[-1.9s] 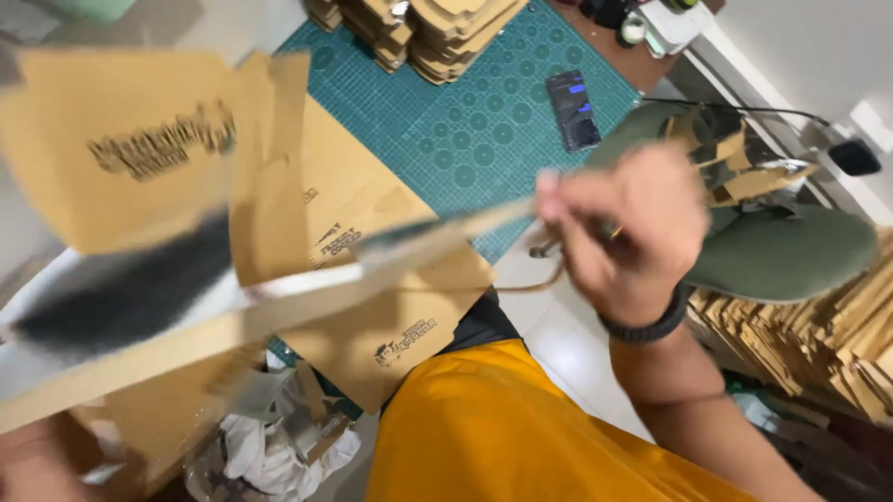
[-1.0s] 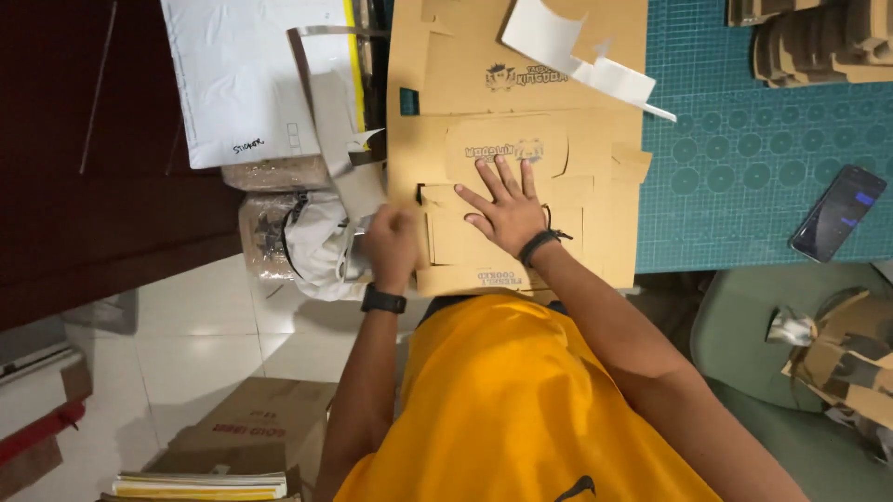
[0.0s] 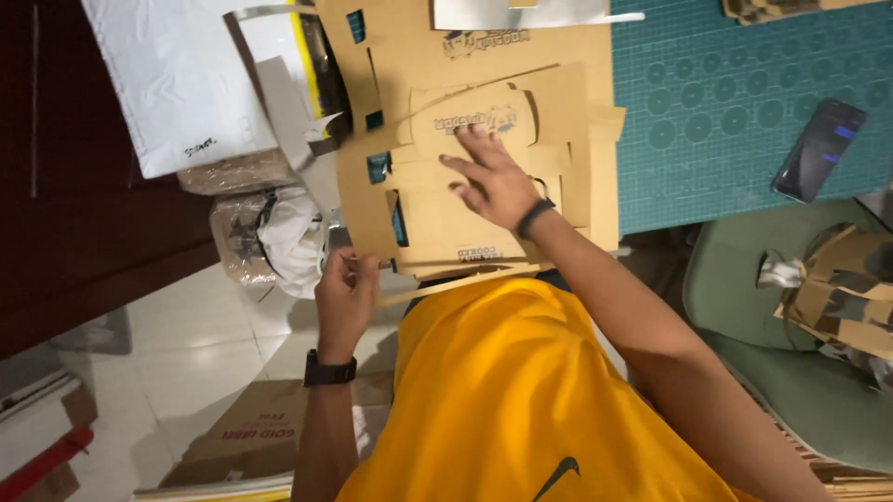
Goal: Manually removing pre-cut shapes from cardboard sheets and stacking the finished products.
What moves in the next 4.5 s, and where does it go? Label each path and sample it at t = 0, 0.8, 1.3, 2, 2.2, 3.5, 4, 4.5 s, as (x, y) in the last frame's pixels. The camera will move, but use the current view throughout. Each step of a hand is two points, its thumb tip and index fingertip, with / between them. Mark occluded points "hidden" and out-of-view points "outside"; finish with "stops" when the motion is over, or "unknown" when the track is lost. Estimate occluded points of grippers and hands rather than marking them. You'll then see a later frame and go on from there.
die-cut kraft box blank with foil backing: (472, 184) (472, 184) (472, 184) (472, 184) (469, 189) (490, 188) stops
kraft cardboard waste border: (370, 223) (569, 155) (562, 148) (575, 145) (555, 153) (767, 158) (798, 223) (817, 261)
wide silver foil offcut: (516, 14) (516, 14) (516, 14) (516, 14) (516, 14) (652, 119) (774, 69) (873, 29)
silver foil offcut with thin strip: (286, 98) (286, 98) (286, 98) (286, 98) (286, 98) (286, 111) (361, 122) (350, 125)
left hand: (373, 261)/(360, 259) (548, 205)/(558, 148) (545, 201)/(558, 144) (549, 200)/(555, 145) (490, 163)/(480, 151) (328, 169)/(268, 159) (386, 202)/(373, 183) (338, 176)/(344, 178)
right hand: (455, 193)/(447, 157) (566, 167)/(594, 155) (557, 170)/(579, 162) (583, 161)/(587, 147) (560, 204)/(561, 171) (811, 208)/(783, 152) unknown

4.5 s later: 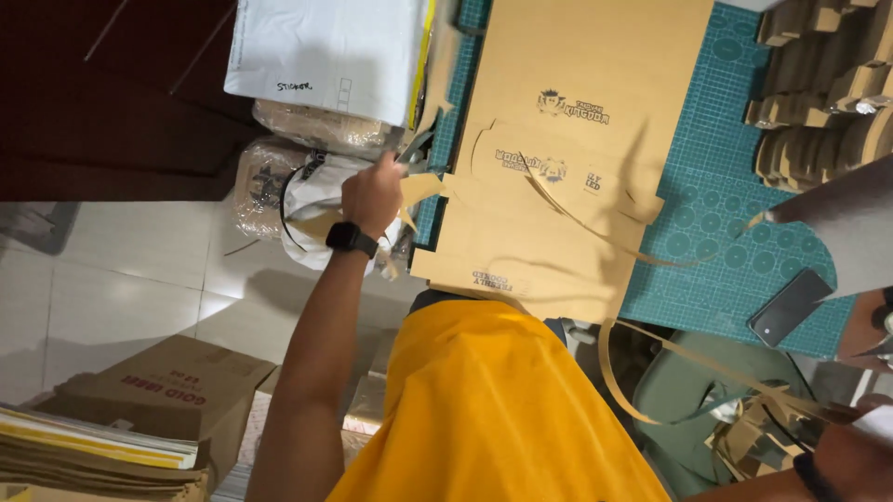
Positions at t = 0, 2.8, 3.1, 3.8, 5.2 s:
die-cut kraft box blank with foil backing: (523, 227) (523, 227) (523, 227) (523, 227) (698, 174)
kraft cardboard waste border: (760, 393) (783, 492) (743, 463) (761, 460) (761, 460)
wide silver foil offcut: (851, 223) (829, 495) (716, 436) (727, 421) hidden
right hand: (891, 400)/(863, 416) outside (704, 472)/(709, 468) (705, 466)/(727, 461) (779, 250)/(791, 254)

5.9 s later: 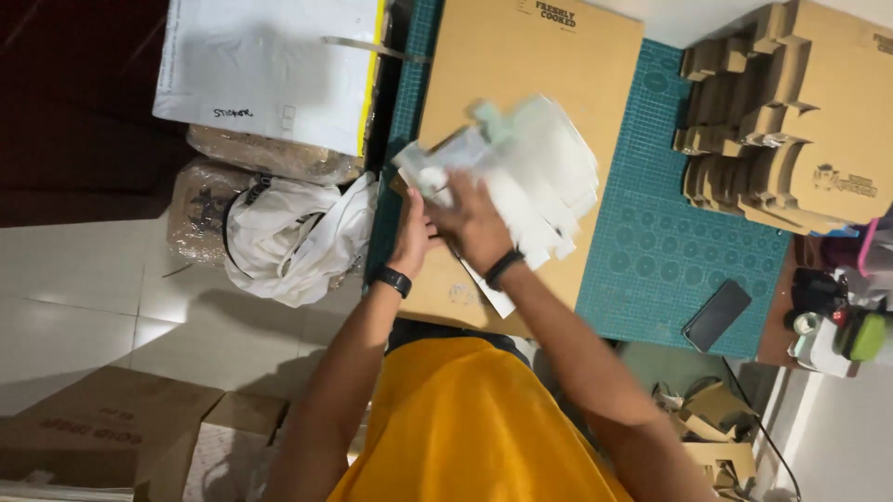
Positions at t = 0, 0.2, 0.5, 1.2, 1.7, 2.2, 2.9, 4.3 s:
die-cut kraft box blank with foil backing: (516, 181) (489, 164) (491, 169) (569, 259) (625, 280) outside (847, 135) (780, 154)
die-cut kraft box blank with foil backing: (502, 216) (497, 182) (500, 188) (652, 260) (690, 294) outside hidden hidden
left hand: (411, 177)/(416, 186) (440, 202)/(421, 187) (445, 210)/(437, 200) (594, 281)/(583, 269) (621, 287)/(613, 289) (577, 263)/(572, 230) (636, 359)/(637, 342) (519, 372)/(521, 372)
right hand: (441, 221)/(438, 205) (479, 267)/(461, 248) (560, 297)/(562, 280) (717, 250)/(729, 235) (754, 293)/(754, 277) outside (847, 231)/(853, 191) (693, 308)/(730, 329)

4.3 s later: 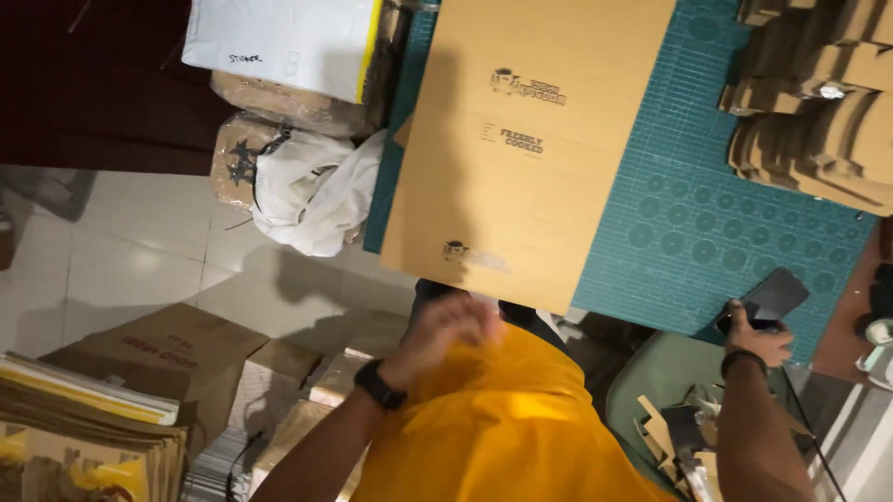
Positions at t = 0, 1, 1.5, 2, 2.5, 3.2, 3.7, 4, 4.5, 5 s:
printed pre-cut kraft sheet: (500, 209) (491, 204) (500, 206) (518, 193) (520, 123) (541, 51) (501, 197) (493, 214) (490, 226) (490, 221)
left hand: (482, 323)/(486, 324) (378, 251)/(381, 240) (408, 243)/(411, 213) (393, 204)/(396, 181) (393, 157)/(388, 147) (457, 14)/(437, 24) (405, 161)/(405, 144) (426, 160)/(419, 150) (436, 175)/(416, 172) (433, 175)/(413, 170)
right hand: (738, 303)/(782, 332) (542, 294)/(568, 285) (555, 295)/(566, 284) (583, 287)/(622, 256) (653, 151)/(645, 153) (662, 42)/(653, 64) (599, 240)/(594, 227) (583, 265)/(593, 249) (574, 258)/(598, 245) (434, 162)/(437, 179)

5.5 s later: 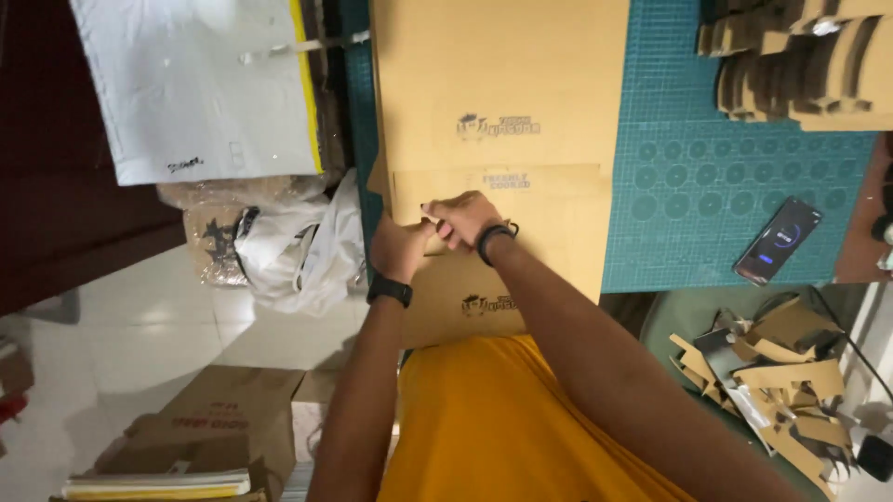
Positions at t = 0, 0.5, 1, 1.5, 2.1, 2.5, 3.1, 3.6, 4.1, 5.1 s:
left hand: (441, 210)/(411, 204) (450, 231)/(426, 221) (424, 255)/(401, 249) (413, 278)/(404, 276) (411, 278)/(397, 270) (425, 265)/(406, 268) (418, 277)/(406, 284) (432, 281)/(412, 279) (455, 279)/(438, 282) (419, 250)/(402, 254)
right hand: (431, 208)/(438, 223) (419, 203)/(441, 224) (433, 206)/(441, 235) (417, 291)/(437, 285) (412, 284)/(430, 292) (425, 284)/(436, 287) (443, 291)/(446, 291) (443, 289)/(454, 291) (467, 298)/(470, 305) (443, 270)/(445, 263)

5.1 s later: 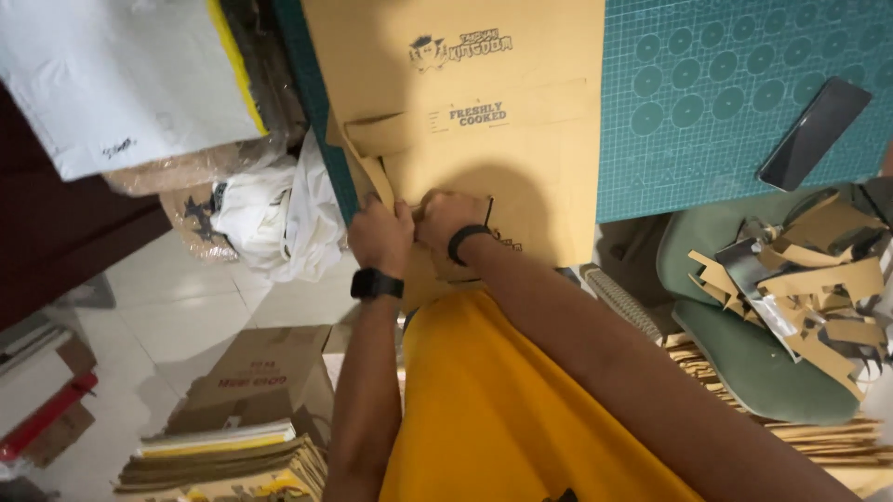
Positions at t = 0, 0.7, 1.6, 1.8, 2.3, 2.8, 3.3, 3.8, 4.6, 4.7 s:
printed pre-cut kraft sheet: (481, 184) (473, 190) (468, 191) (472, 189) (480, 183) (474, 177) (479, 190) (483, 193) (476, 205) (476, 188)
left hand: (397, 205)/(380, 212) (401, 230)/(384, 218) (408, 232)/(395, 227) (408, 236)/(373, 223) (531, 267)/(551, 175) (518, 239)/(531, 163) (517, 245)/(537, 164) (513, 251)/(539, 162) (528, 249)/(534, 163) (532, 254)/(539, 164)
right hand: (419, 226)/(423, 217) (432, 215)/(440, 216) (590, 230)/(602, 235) (579, 247)/(580, 256) (597, 245)/(580, 248) (555, 231)/(543, 229) (585, 215)/(543, 211) (598, 235)/(539, 228) (587, 236)/(546, 221) (587, 235)/(557, 224)

